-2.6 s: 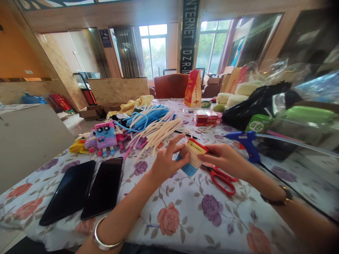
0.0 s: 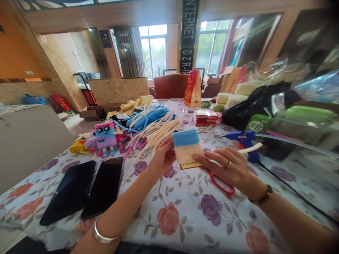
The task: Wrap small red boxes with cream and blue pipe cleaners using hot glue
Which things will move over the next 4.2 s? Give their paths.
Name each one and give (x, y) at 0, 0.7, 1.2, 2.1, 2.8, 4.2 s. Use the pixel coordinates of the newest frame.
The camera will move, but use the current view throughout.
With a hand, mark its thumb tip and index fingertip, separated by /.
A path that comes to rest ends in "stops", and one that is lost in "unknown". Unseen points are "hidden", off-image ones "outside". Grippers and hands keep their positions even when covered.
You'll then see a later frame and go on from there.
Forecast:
small red box wrapped in cream and blue pipe cleaners: (188, 148) (195, 139) (194, 143) (191, 154) stops
left hand: (175, 137)/(179, 136) (178, 139)/(176, 135) (184, 144)/(178, 134) (192, 155)/(184, 139) (191, 150)/(183, 136) (195, 164)/(190, 140)
right hand: (205, 159)/(192, 158) (201, 147)/(202, 147) (204, 141)/(199, 144) (195, 153)/(195, 145) (196, 153)/(195, 149) (205, 146)/(198, 147)

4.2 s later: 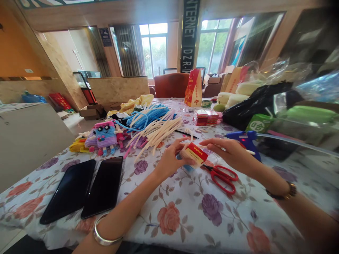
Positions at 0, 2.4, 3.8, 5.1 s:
small red box wrapped in cream and blue pipe cleaners: (193, 155) (188, 151) (188, 166) (190, 169)
blue hot glue gun: (246, 140) (259, 133) hidden (226, 150)
left hand: (196, 164)/(191, 140) (184, 162)/(185, 137) (179, 160)/(188, 146) (184, 162)/(195, 152)
right hand: (206, 146)/(199, 147) (248, 139)/(245, 144) unknown

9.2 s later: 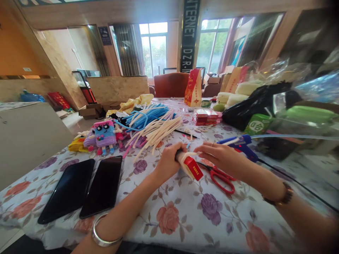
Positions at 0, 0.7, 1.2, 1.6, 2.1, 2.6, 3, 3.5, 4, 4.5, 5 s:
small red box wrapped in cream and blue pipe cleaners: (189, 164) (182, 156) (183, 153) (193, 143) (195, 145) (196, 148) (194, 146) (186, 149) (188, 149) stops
left hand: (182, 159)/(186, 156) (179, 151)/(174, 149) (175, 150)/(176, 144) (189, 150)/(189, 141) (190, 156)/(194, 149) (191, 155)/(193, 149) (188, 151)/(188, 138) (192, 157)/(185, 136) (187, 154)/(191, 140) (191, 160)/(195, 158) (192, 165)/(197, 173)
right hand: (202, 155)/(194, 154) (201, 161)/(187, 157) (193, 162)/(189, 152) (206, 151)/(196, 141) (212, 152)/(199, 141) (210, 153)/(197, 143) (202, 156)/(196, 149) (192, 156)/(197, 162) (200, 154)/(193, 150) (214, 142)/(202, 137) (224, 138)/(208, 134)

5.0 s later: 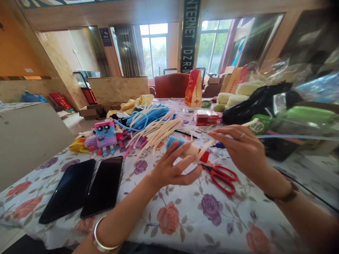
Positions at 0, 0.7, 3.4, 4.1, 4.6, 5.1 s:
small red box wrapped in cream and blue pipe cleaners: (190, 150) (195, 154) (175, 143) (174, 137) (179, 141) (184, 146)
blue hot glue gun: (221, 145) (221, 145) (243, 134) (233, 141) (226, 149) (231, 159)
left hand: (192, 165)/(197, 173) (196, 168)/(201, 170) (176, 140)/(160, 135) (185, 146)/(163, 125) (190, 153)/(168, 129) (192, 159)/(175, 135)
right hand: (224, 138)/(208, 134) (214, 144)/(200, 141) (233, 140)/(232, 139) (214, 149)/(223, 150) (210, 150)/(214, 149) (225, 157)/(224, 151)

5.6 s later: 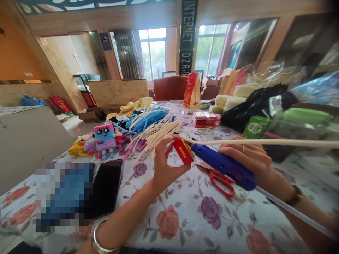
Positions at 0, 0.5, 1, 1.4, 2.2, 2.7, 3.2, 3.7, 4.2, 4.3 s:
small red box wrapped in cream and blue pipe cleaners: (183, 151) (184, 152) (183, 151) (180, 149) (177, 146) (175, 143) (174, 142) stops
left hand: (191, 163)/(175, 140) (192, 164)/(176, 141) (192, 165)/(174, 140) (191, 161)/(172, 138) (189, 157)/(169, 136) (186, 155)/(164, 135) (184, 152)/(162, 134) (184, 151)/(161, 133) stops
right hand: (226, 162)/(219, 155) (225, 163)/(219, 157) (225, 158)/(220, 158) (225, 155)/(219, 160) (226, 157)/(222, 160) (229, 162)/(223, 160) (225, 156)/(224, 163) (223, 158)/(222, 164) (223, 159)/(219, 162) (223, 159)/(217, 160)

